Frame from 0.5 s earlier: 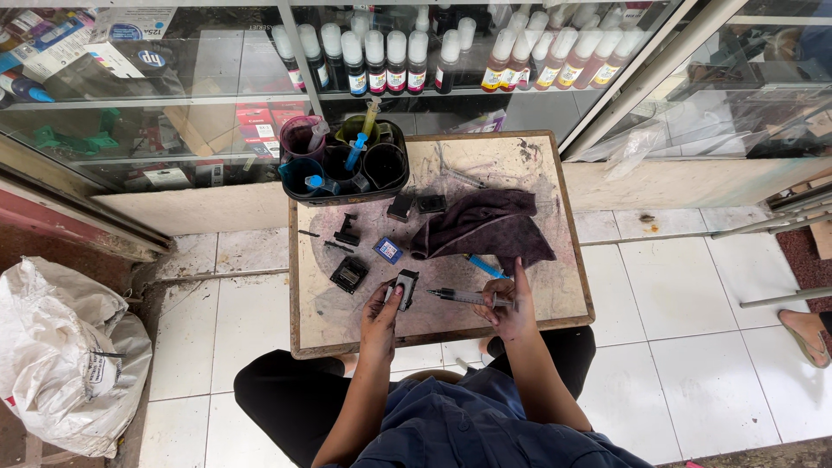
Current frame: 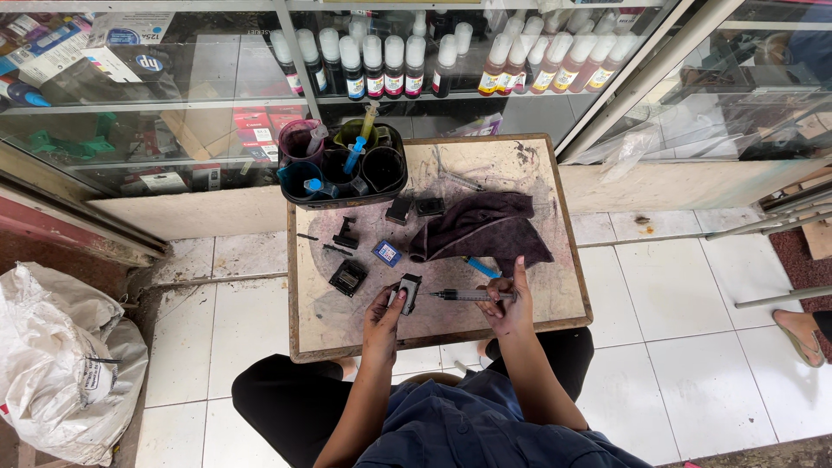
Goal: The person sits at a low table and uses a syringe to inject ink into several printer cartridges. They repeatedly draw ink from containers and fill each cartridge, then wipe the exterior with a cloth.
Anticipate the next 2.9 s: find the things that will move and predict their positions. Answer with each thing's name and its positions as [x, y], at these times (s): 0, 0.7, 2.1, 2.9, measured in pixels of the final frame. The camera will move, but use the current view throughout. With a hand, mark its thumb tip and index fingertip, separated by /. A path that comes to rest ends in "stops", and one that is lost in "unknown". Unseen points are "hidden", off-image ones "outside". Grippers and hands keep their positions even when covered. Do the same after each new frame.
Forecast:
black ink cartridge with grey top: [407, 292] [406, 287] [408, 285] [407, 272]
clear syringe with black ink: [469, 295] [468, 285] [466, 281] [470, 194]
left hand: [404, 290]/[403, 282] [401, 286]/[401, 279] [404, 280]/[406, 275] [412, 274]/[401, 261]
right hand: [526, 264]/[500, 301] [520, 256]/[497, 291] [512, 251]/[499, 286] [489, 195]/[481, 195]

